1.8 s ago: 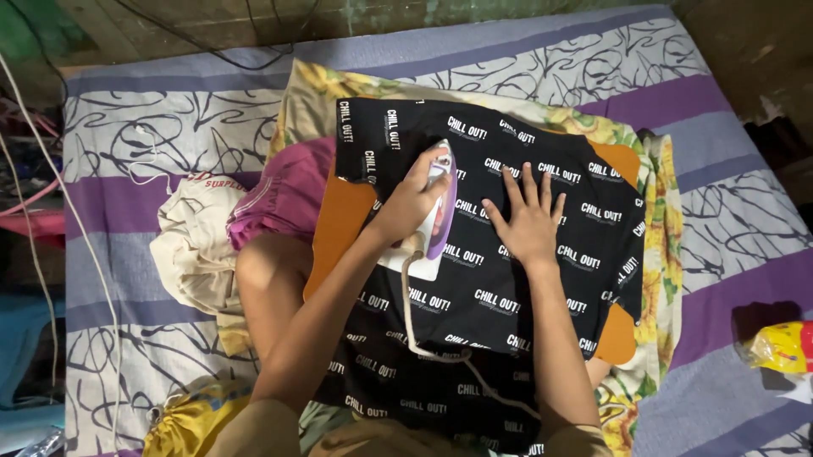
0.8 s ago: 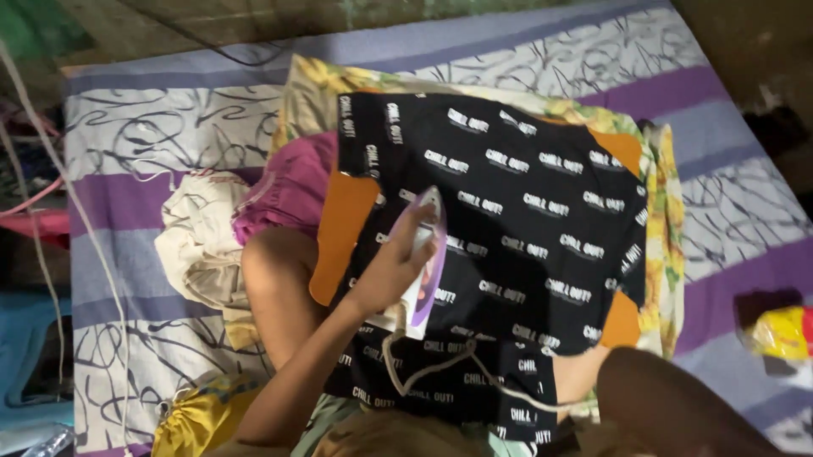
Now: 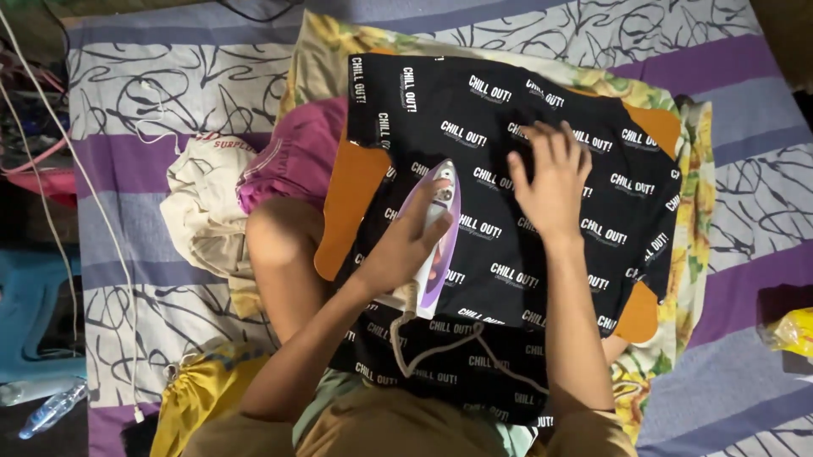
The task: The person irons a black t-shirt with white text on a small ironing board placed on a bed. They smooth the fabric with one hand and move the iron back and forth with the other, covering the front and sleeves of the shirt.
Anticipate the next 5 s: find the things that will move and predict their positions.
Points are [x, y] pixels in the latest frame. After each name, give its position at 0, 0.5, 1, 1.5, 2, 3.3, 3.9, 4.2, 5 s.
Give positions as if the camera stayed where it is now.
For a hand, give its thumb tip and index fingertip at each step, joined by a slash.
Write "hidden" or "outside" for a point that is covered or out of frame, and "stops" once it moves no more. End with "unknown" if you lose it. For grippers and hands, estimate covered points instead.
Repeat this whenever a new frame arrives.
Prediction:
purple and white iron: [426, 241] [451, 169] [444, 187] [419, 240] [410, 280] [410, 116] [392, 113] stops
left hand: [455, 209]/[451, 173] [481, 133]/[481, 108] [483, 152]/[481, 125] [445, 215]/[449, 178] [433, 263]/[441, 221] [428, 75]/[429, 36] [425, 80]/[431, 45] [432, 72]/[437, 38] [406, 79]/[417, 40]
right hand: [514, 156]/[522, 131] [506, 166]/[523, 135] [506, 166]/[523, 133] [506, 167]/[522, 135] [506, 168]/[524, 136] [507, 175]/[524, 144] [451, 169]/[469, 127] [415, 150]/[454, 103] [417, 154]/[454, 105]

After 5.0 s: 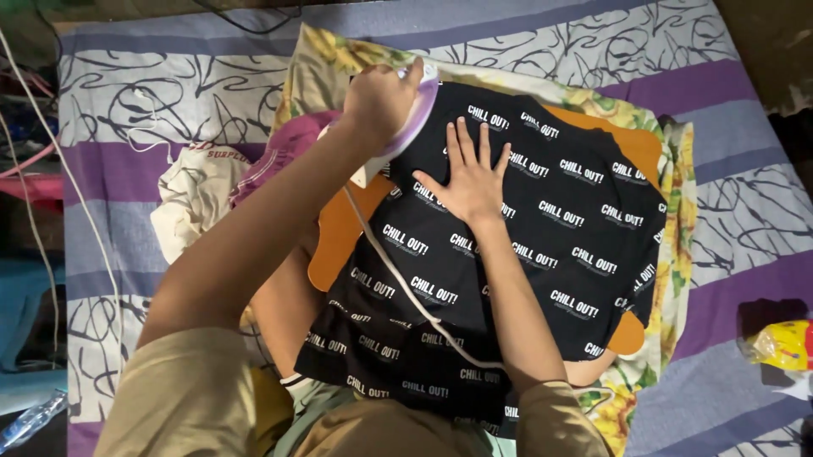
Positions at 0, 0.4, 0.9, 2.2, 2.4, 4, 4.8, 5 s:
purple and white iron: [393, 123] [389, 130] [370, 121] [366, 114] [389, 137] [384, 122] [379, 138] [385, 131]
left hand: [405, 97]/[416, 60] [397, 93]/[413, 65] [387, 88]/[391, 56] [403, 81]/[390, 48] [414, 105]/[421, 70] [417, 93]/[416, 59] [395, 106]/[410, 78] [402, 96]/[414, 65]
right hand: [415, 170]/[451, 123] [415, 170]/[452, 123] [416, 172]/[451, 125] [416, 175]/[451, 126] [416, 174]/[452, 125] [594, 395]/[578, 429] [435, 152]/[447, 118] [436, 153]/[449, 119]

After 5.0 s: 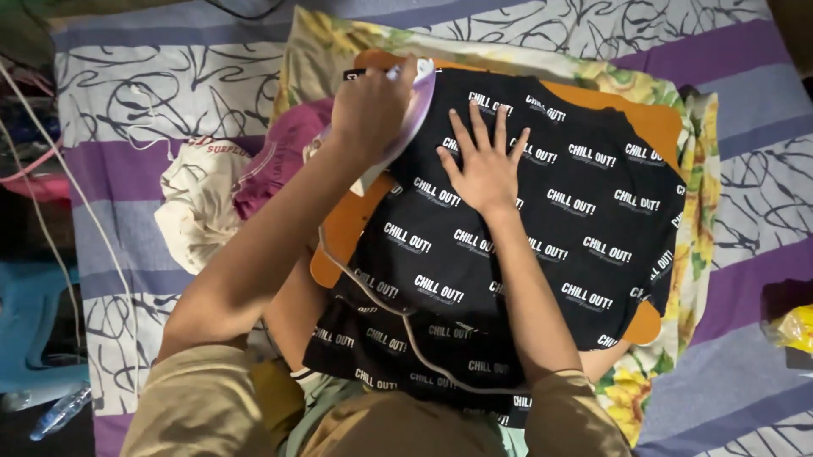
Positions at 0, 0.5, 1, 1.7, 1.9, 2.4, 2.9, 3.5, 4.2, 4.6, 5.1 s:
purple and white iron: [385, 127] [383, 127] [356, 114] [335, 133] [334, 137] [371, 147] [456, 189] [461, 194] [461, 145] [449, 165] [426, 202]
left hand: [402, 88]/[413, 54] [397, 94]/[406, 61] [397, 73]/[369, 42] [356, 105]/[333, 77] [347, 127]/[334, 77] [374, 97]/[373, 70] [470, 153]/[490, 111] [475, 172]/[494, 126] [482, 104]/[487, 71] [471, 130]/[481, 106] [458, 164]/[466, 133]
right hand: [439, 149]/[452, 111] [440, 148]/[453, 111] [438, 150]/[451, 112] [517, 136]/[513, 116] [591, 154]/[577, 139] [631, 183]/[622, 169] [619, 194]/[617, 178] [520, 159]/[524, 127] [518, 150]/[526, 118] [512, 155]/[524, 122] [511, 154]/[523, 121]

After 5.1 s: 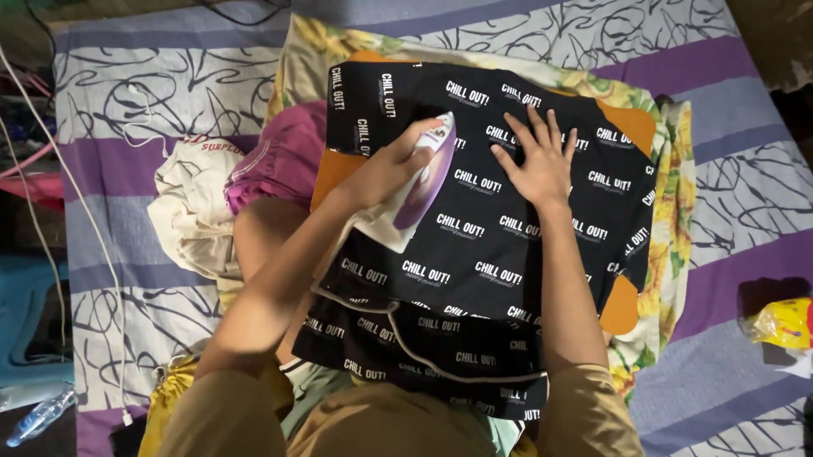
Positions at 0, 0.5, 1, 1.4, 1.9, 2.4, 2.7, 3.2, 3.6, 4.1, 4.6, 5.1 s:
purple and white iron: [412, 185] [394, 214] [411, 240] [436, 189] [462, 128] [458, 135] [432, 141] [405, 139] [408, 129] [396, 168] [394, 229] [416, 259]
left hand: [441, 148]/[450, 121] [417, 184]/[429, 149] [430, 220]/[444, 182] [461, 165]/[466, 131] [484, 83]/[491, 59] [478, 94]/[486, 69] [450, 103]/[459, 76] [419, 97]/[427, 70] [421, 87]/[429, 60] [421, 128]/[423, 101] [416, 207]/[427, 163] [445, 235]/[460, 196]
right hand: [494, 147]/[505, 116] [495, 147]/[506, 116] [499, 143]/[509, 114] [510, 138]/[532, 102] [512, 137]/[528, 107] [507, 137]/[522, 107] [495, 137]/[508, 106] [470, 133]/[480, 102] [467, 135]/[486, 99] [470, 135]/[484, 103] stops

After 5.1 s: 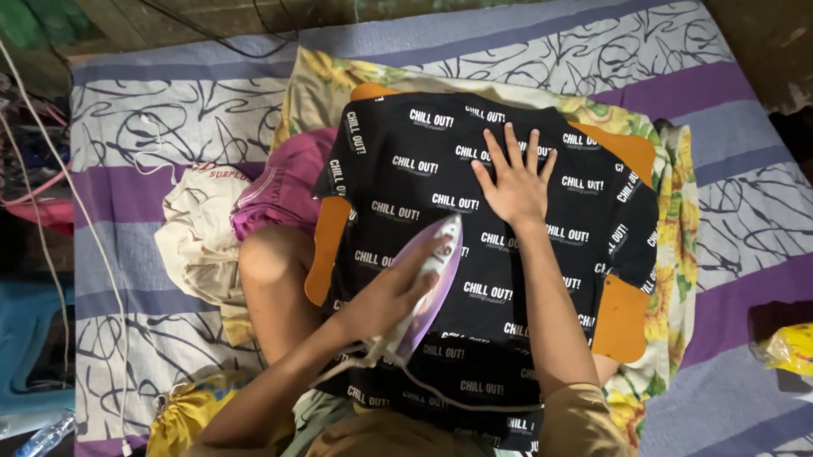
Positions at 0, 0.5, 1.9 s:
purple and white iron: [417, 292] [428, 211] [421, 203]
left hand: [445, 269]/[460, 229] [450, 175]/[449, 145] [436, 165]/[444, 141]

